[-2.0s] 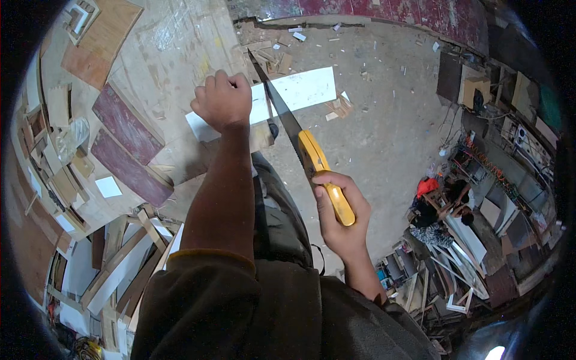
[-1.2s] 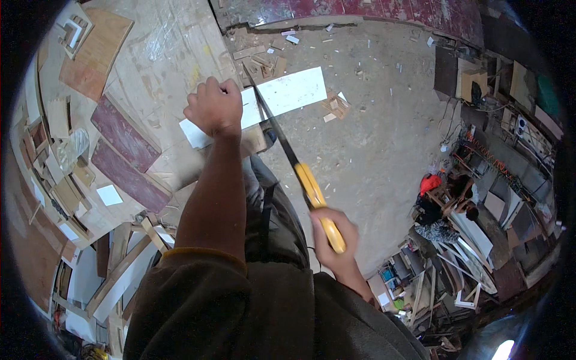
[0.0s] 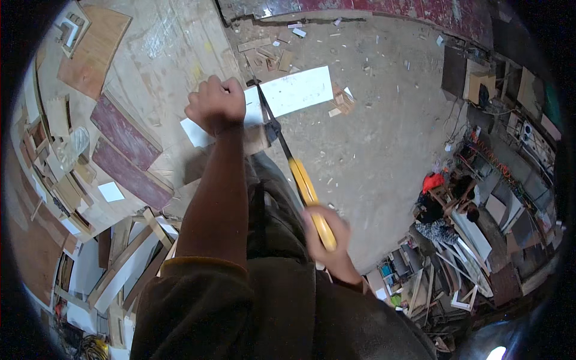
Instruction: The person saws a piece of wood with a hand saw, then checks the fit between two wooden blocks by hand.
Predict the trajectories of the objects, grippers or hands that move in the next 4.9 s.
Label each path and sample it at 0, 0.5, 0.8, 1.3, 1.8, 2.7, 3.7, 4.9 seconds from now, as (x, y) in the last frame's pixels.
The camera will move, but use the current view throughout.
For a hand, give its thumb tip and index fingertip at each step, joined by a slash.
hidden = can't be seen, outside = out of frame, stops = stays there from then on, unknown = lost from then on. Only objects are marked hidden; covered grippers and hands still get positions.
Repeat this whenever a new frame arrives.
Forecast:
hand saw with yellow handle: (296, 167) (301, 177) (298, 177) (285, 145) (289, 158) (290, 155) (292, 174) (306, 199)
right hand: (306, 214)/(304, 207) (309, 223)/(310, 215) (307, 222)/(306, 212) (294, 196)/(293, 184) (302, 216)/(300, 205) (300, 205)/(300, 194) (301, 225)/(302, 212) (313, 251)/(315, 241)

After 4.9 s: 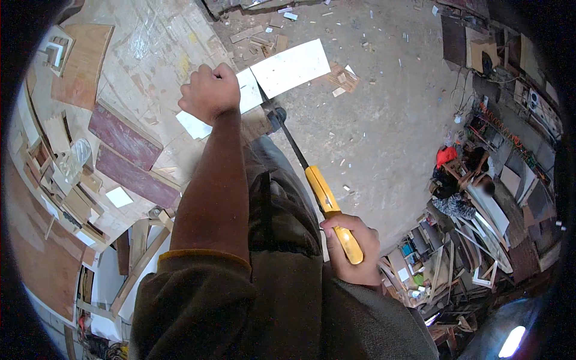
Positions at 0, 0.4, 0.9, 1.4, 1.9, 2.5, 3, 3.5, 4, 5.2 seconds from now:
hand saw with yellow handle: (313, 176) (316, 182) (302, 143) (320, 159) (308, 143) (310, 139) (317, 165) (319, 172) (313, 172) (311, 170)
white laminated board: (250, 89) (251, 89) (249, 86) (253, 86) (249, 90) (249, 89) (249, 89) (255, 83) (265, 85) (261, 95)
left hand: (216, 70)/(211, 78) (216, 71)/(212, 76) (215, 69)/(211, 75) (218, 69)/(214, 76) (214, 70)/(212, 79) (217, 69)/(214, 76) (214, 69)/(212, 76) (235, 80)/(232, 73) (291, 20)/(288, 15) (327, 54)/(314, 44)
right hand: (326, 232)/(327, 222) (327, 241)/(326, 229) (317, 197)/(314, 181) (339, 216)/(337, 200) (334, 193)/(328, 178) (337, 184)/(330, 167) (336, 218)/(333, 203) (324, 228)/(324, 211) (318, 243)/(317, 218) (329, 241)/(324, 225)

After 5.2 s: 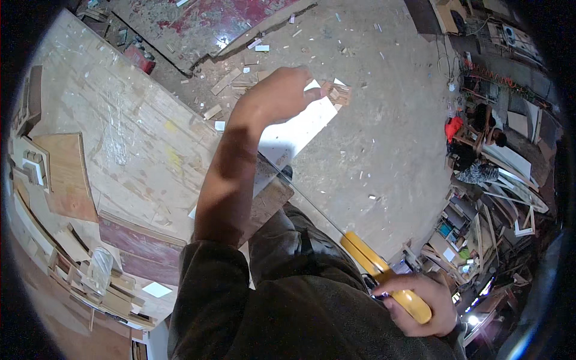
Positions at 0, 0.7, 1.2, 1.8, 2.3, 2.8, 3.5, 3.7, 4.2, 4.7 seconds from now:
hand saw with yellow handle: (351, 243) (347, 244) (416, 201) (388, 196) (385, 190) (379, 184) (361, 157) (317, 140) (269, 145) (320, 126)
white laminated board: (268, 162) (266, 167) (256, 180) (256, 180) (256, 180) (256, 180) (256, 180) (256, 180) (250, 189) (265, 153)
short white wooden block: hidden hidden (308, 96) (290, 53) (286, 28) (206, 25) (81, 101) stops
left hand: (323, 93)/(304, 82) (326, 94)/(309, 81) (323, 52)/(306, 39) (270, 7)/(283, 7) (231, 9)/(247, 6) (144, 15)/(145, 13) (56, 135)/(54, 136) (58, 115)/(51, 114) (52, 159)/(49, 152) (265, 185)/(225, 141)
right hand: (386, 307)/(378, 295) (379, 306)/(370, 299) (431, 257)/(430, 247) (409, 236)/(407, 227) (404, 229)/(402, 219) (400, 221)/(396, 213) (395, 191)/(393, 184) (312, 193)/(322, 151) (275, 173)/(280, 163) (298, 134)/(298, 127)

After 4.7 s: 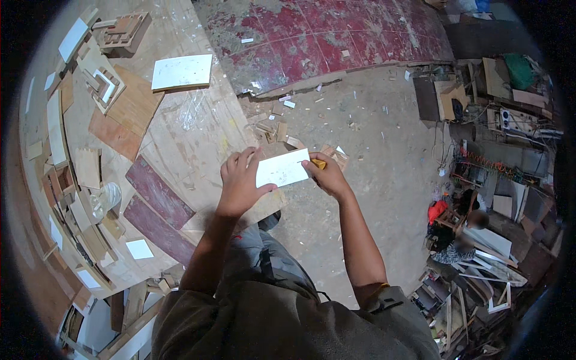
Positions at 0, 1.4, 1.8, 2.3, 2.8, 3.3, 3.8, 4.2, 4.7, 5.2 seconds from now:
hand saw with yellow handle: (318, 163) (352, 204) (360, 197) (373, 203) (332, 174) (310, 167) (313, 169) (312, 169) (312, 169) (325, 161)
white laminated board: (277, 170) (263, 142) (266, 160) (271, 170) (270, 173) (273, 176) (279, 177) stops
left hand: (272, 188)/(259, 149) (262, 172)/(239, 146) (263, 183)/(249, 153) (268, 194)/(253, 166) (268, 196)/(253, 170) (271, 198)/(255, 171) (265, 154)/(254, 144) (260, 155)/(253, 146) (260, 160)/(258, 149) (259, 161)/(256, 150)
right hand: (303, 163)/(303, 161) (361, 206)/(360, 200) (368, 203)/(368, 196) (378, 209)/(377, 202) (321, 176)/(319, 170) (293, 171)/(294, 167) (295, 173)/(299, 166) (294, 172)/(299, 167) (294, 173)/(300, 164) (334, 190)/(340, 167)

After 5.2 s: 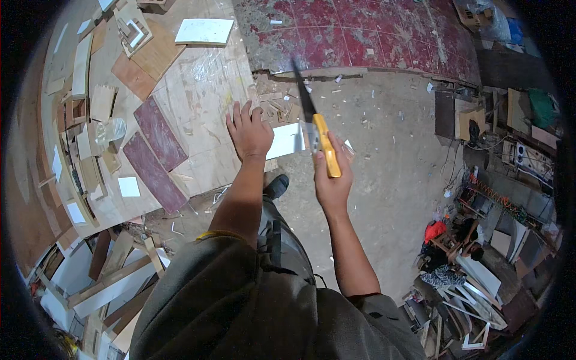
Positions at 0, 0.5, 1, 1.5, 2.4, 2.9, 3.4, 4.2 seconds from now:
hand saw with yellow handle: (318, 124) (283, 138) (286, 134) (281, 135) (279, 137) (283, 145) (336, 210) (300, 165)
right hand: (322, 154)/(332, 134) (289, 171)/(293, 150) (290, 167)/(299, 143) (285, 169)/(291, 147) (284, 172)/(289, 150) (285, 176)/(291, 152) (340, 261)/(350, 240) (310, 201)/(314, 179)

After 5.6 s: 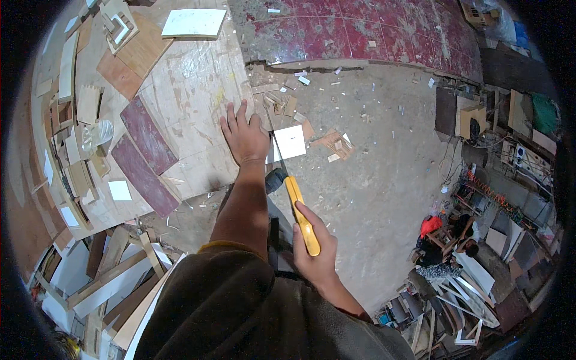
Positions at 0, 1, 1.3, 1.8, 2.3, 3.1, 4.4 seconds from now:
hand saw with yellow handle: (291, 184) (294, 190) (293, 183) (287, 172) (290, 176) (285, 162) (294, 175)
right hand: (296, 225)/(303, 199) (302, 232)/(308, 209) (298, 225)/(302, 206) (292, 213)/(297, 192) (293, 213)/(298, 193) (289, 201)/(295, 181) (301, 221)/(304, 203)

